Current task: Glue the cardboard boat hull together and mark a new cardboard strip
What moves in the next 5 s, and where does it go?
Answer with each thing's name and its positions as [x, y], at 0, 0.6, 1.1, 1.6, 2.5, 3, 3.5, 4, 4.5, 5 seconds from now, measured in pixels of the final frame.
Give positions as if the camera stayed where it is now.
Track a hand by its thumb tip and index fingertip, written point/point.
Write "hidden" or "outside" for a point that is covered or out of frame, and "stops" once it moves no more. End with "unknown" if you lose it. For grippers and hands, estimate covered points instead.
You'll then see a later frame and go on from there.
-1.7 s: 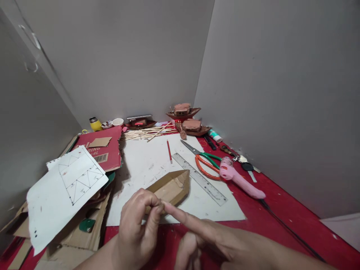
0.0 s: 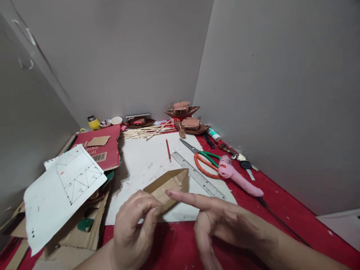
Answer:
cardboard boat hull: [163, 190] [163, 190] [163, 190] [163, 190] [175, 226] [169, 222] [169, 221] [173, 224] [175, 220] [239, 201]
left hand: [156, 209]/[163, 214] [160, 207]/[170, 203] [158, 204]/[164, 208] [139, 175]/[137, 181] [162, 192]/[161, 191] [160, 186]/[163, 184] [159, 185]/[163, 184] [162, 188]/[166, 190] [157, 180]/[160, 179] [153, 179]/[151, 177]
right hand: [230, 209]/[167, 193] outside/[164, 200] outside/[161, 206] [202, 176]/[204, 190] [177, 184]/[171, 167] [172, 198]/[167, 171] [172, 194]/[164, 180] [173, 190]/[178, 203] [175, 185]/[183, 199] [188, 171]/[179, 185]

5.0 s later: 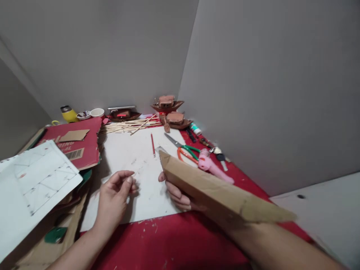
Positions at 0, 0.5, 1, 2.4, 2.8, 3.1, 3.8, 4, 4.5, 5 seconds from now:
cardboard boat hull: [217, 194] [234, 181] [177, 222] [145, 179] [153, 184] [153, 196] [151, 199] stops
left hand: [135, 177]/[133, 175] [131, 178]/[135, 176] [132, 179]/[137, 175] [121, 171]/[119, 166] [130, 174]/[127, 168] [137, 185]/[137, 177] [140, 186]/[145, 186] [142, 187]/[146, 188] [141, 187]/[145, 193] [142, 190]/[143, 195]
right hand: [171, 167]/[161, 182] [185, 165]/[183, 187] [158, 181]/[169, 195] [166, 173]/[163, 158] [172, 174]/[163, 173] [170, 179]/[162, 178] [158, 182]/[156, 181] [156, 183]/[154, 184] [156, 183]/[157, 187] [155, 185]/[157, 190]

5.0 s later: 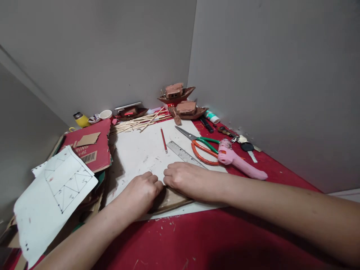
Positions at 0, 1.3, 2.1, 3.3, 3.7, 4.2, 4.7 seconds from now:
cardboard boat hull: [168, 200] [166, 187] [161, 176] [151, 183] [159, 172] [166, 180] [172, 183]
left hand: [155, 189]/[157, 194] [158, 197]/[161, 202] [134, 187]/[132, 174] [141, 216]/[137, 180] [140, 189]/[134, 167] [132, 181]/[131, 178] [158, 229]/[150, 197]
right hand: [169, 183]/[171, 188] [177, 195]/[184, 204] [173, 190]/[158, 161] [164, 204]/[160, 184] [168, 187]/[164, 159] [153, 215]/[157, 217] [154, 219]/[154, 217]

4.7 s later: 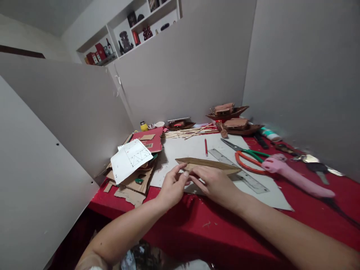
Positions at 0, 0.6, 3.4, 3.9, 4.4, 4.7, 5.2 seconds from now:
long cardboard strip: hidden hidden [111, 146] [95, 138] [135, 139] [165, 153] [175, 171]
left hand: [192, 172]/[189, 164] [189, 179]/[183, 167] [110, 154]/[107, 154] [80, 150]/[80, 149] [101, 145]/[99, 147] [130, 144]/[129, 146] [143, 139]/[141, 141]
right hand: [189, 174]/[189, 177] [192, 180]/[192, 184] unknown

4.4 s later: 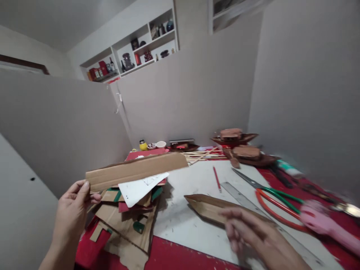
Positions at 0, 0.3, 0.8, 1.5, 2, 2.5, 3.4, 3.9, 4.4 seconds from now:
cardboard boat hull: [219, 210] [219, 210] [219, 210] [216, 206] [202, 187] [196, 185] stops
long cardboard strip: [137, 171] [179, 198] [200, 235] [186, 220] [178, 221] [180, 220] [210, 245] [210, 238] [202, 217]
clear plastic ruler: [247, 204] [247, 204] [247, 204] [247, 204] [247, 204] [247, 204] [242, 214] [237, 221] [248, 231]
left hand: [92, 183]/[90, 183] [130, 181]/[129, 182] [148, 177]/[145, 175] [179, 190]/[178, 192] [172, 191]/[175, 190] [174, 192]/[174, 191] [212, 225]/[209, 222] [209, 214]/[206, 212] [197, 188]/[191, 182]
right hand: [229, 217]/[217, 216] [231, 206]/[219, 197] [221, 260]/outside [236, 225]/[230, 187] [210, 202]/[208, 178] [219, 175]/[225, 173] [231, 189]/[233, 183] [231, 188]/[234, 188] [237, 198]/[234, 190]

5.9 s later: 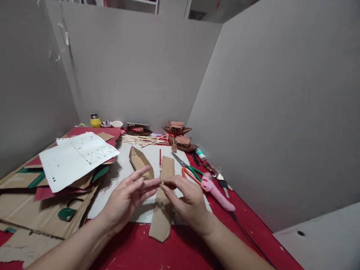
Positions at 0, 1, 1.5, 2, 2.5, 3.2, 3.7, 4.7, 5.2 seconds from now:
left hand: [145, 179]/[150, 167] [161, 199]/[160, 173] [159, 199]/[157, 172] [167, 217]/[157, 179] [175, 240]/[168, 186] [147, 193]/[154, 186] [144, 191]/[152, 188] [142, 188]/[149, 186] [143, 191]/[148, 195]
right hand: [164, 186]/[161, 186] [164, 182]/[163, 188] [164, 182]/[161, 184] [161, 186]/[157, 188] [168, 178]/[167, 183] [158, 197]/[144, 189] [161, 227]/[145, 184] [171, 227]/[149, 181] [149, 234]/[150, 184]

